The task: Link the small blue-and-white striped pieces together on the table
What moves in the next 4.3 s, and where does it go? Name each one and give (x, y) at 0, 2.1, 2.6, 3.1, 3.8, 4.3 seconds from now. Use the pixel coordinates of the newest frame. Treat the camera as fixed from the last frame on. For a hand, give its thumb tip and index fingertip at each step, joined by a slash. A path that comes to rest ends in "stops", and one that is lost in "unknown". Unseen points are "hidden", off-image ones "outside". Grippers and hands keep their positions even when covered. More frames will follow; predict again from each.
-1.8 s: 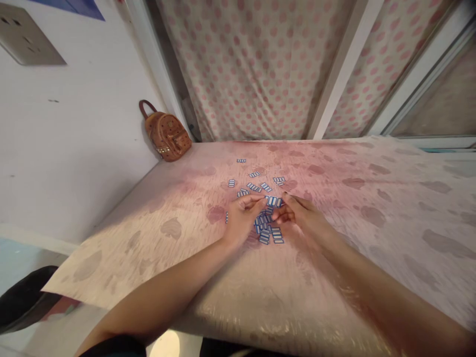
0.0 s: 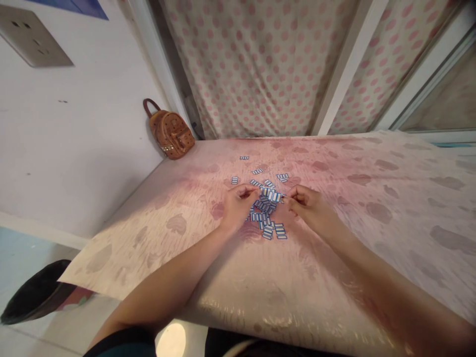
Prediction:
stack of blue-and-white striped pieces: (274, 196) hidden hidden (245, 162) stops
stack of blue-and-white striped pieces: (234, 179) (234, 179) (234, 179) (234, 179) (235, 180) (268, 194)
right hand: (283, 200)/(289, 205) (303, 194)/(305, 209) (302, 198)/(305, 214) (304, 198)/(307, 214) (298, 201)/(302, 209) (281, 232)/(280, 230)

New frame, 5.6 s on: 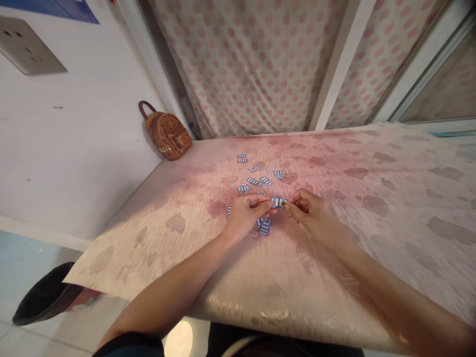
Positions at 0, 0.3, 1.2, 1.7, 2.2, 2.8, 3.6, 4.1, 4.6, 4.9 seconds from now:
stack of blue-and-white striped pieces: (277, 202) (276, 202) (247, 188) (250, 189) (260, 197) (263, 200) (263, 197) (245, 183) (246, 188) (248, 189)
left hand: (275, 201)/(275, 202) (273, 201)/(275, 203) (249, 187)/(251, 187) (249, 190)/(252, 189) (263, 197)/(264, 198) (265, 199)/(268, 202) (261, 195)/(262, 196) (245, 184)/(246, 183) (246, 187)/(247, 187) (247, 188)/(249, 188)
right hand: (285, 203)/(290, 207) (285, 199)/(287, 206) (273, 200)/(275, 197) (279, 194)/(283, 194) (275, 198)/(269, 193) (276, 199)/(265, 191) (270, 202)/(263, 199) (272, 196)/(269, 191) (265, 200)/(267, 197) (266, 199)/(265, 192)

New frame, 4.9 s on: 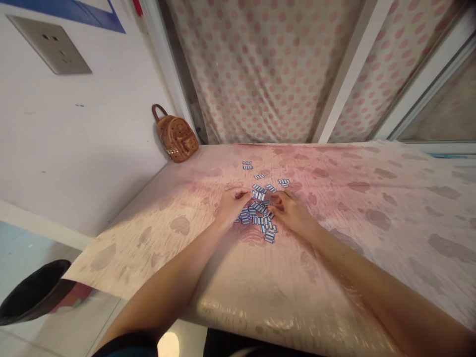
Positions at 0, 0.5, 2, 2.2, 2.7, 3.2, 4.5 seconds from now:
stack of blue-and-white striped pieces: (259, 195) (259, 196) (260, 199) (260, 198) (267, 204) (272, 202) (272, 201)
left hand: (253, 194)/(255, 194) (253, 194)/(255, 195) (255, 196)/(257, 197) (255, 196)/(257, 197) (263, 201)/(262, 201) (268, 199)/(269, 200) (273, 202)/(272, 203)
right hand: (270, 206)/(270, 200) (276, 209)/(273, 211) (275, 210)/(281, 211) (275, 213)/(279, 212) (280, 207)/(277, 209) (281, 198)/(279, 197) (279, 204)/(280, 208)

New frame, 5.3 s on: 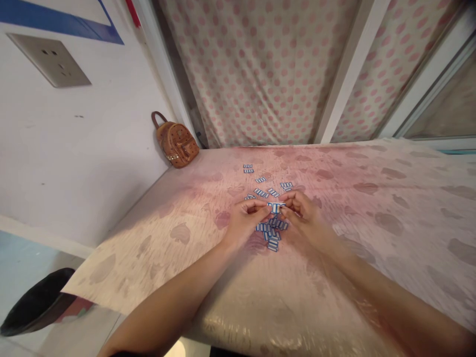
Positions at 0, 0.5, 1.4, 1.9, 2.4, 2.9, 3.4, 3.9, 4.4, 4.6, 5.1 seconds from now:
stack of blue-and-white striped pieces: (275, 207) (276, 207) (276, 206) (276, 206) (269, 201) (265, 199) (267, 203) (274, 211) (276, 214) (273, 209) (265, 201)
blue-and-white striped piece: (283, 225) (283, 225) (283, 225) (283, 225) (283, 225) (284, 208) (285, 209) (278, 215) hidden hidden hidden
left hand: (274, 207)/(271, 208) (274, 207)/(271, 208) (272, 205)/(270, 206) (272, 203)/(273, 206) (265, 200)/(266, 204) (259, 199)/(262, 201) (260, 202)/(263, 205) (273, 209)/(275, 212) (276, 213)/(276, 215) (268, 207)/(271, 209) (259, 201)/(263, 203)
right hand: (281, 208)/(280, 202) (282, 207)/(276, 204) (279, 211)/(271, 198) (279, 205)/(282, 218) (282, 215)/(282, 219) (291, 216)/(290, 221) (291, 213)/(293, 220) (287, 213)/(292, 220) (285, 213)/(292, 221) (286, 210)/(291, 216) (279, 218)/(282, 217)

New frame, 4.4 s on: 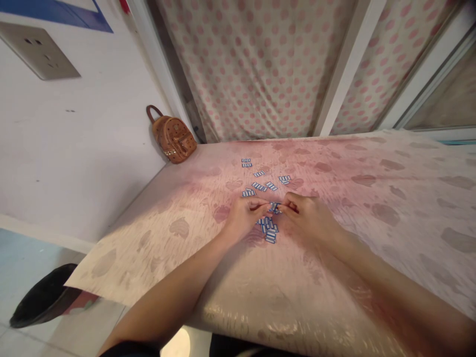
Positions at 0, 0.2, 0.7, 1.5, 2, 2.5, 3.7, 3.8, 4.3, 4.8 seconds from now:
stack of blue-and-white striped pieces: (274, 207) (271, 203) (263, 195) (270, 201) (272, 203) (264, 196) (259, 192) (259, 193) stops
left hand: (273, 206)/(274, 208) (266, 201)/(269, 203) (257, 194)/(261, 197) (264, 200)/(268, 202) (267, 202)/(270, 205) (257, 195)/(261, 198) (253, 192)/(256, 194) stops
right hand: (283, 206)/(290, 214) (284, 204)/(289, 209) (277, 211)/(280, 210) (281, 203)/(288, 211) (281, 205)/(288, 212) (284, 203)/(280, 206) (271, 208)/(275, 207) (272, 209)/(276, 208) (280, 206)/(277, 207) (286, 205)/(287, 207)

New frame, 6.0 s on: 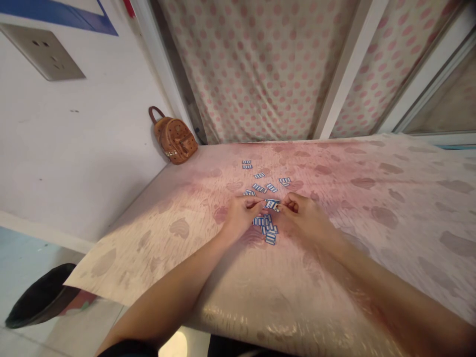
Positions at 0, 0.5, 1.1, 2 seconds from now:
right hand: (279, 205)/(285, 213) (278, 206)/(283, 208) (279, 207)/(270, 200) (277, 204)/(277, 217)

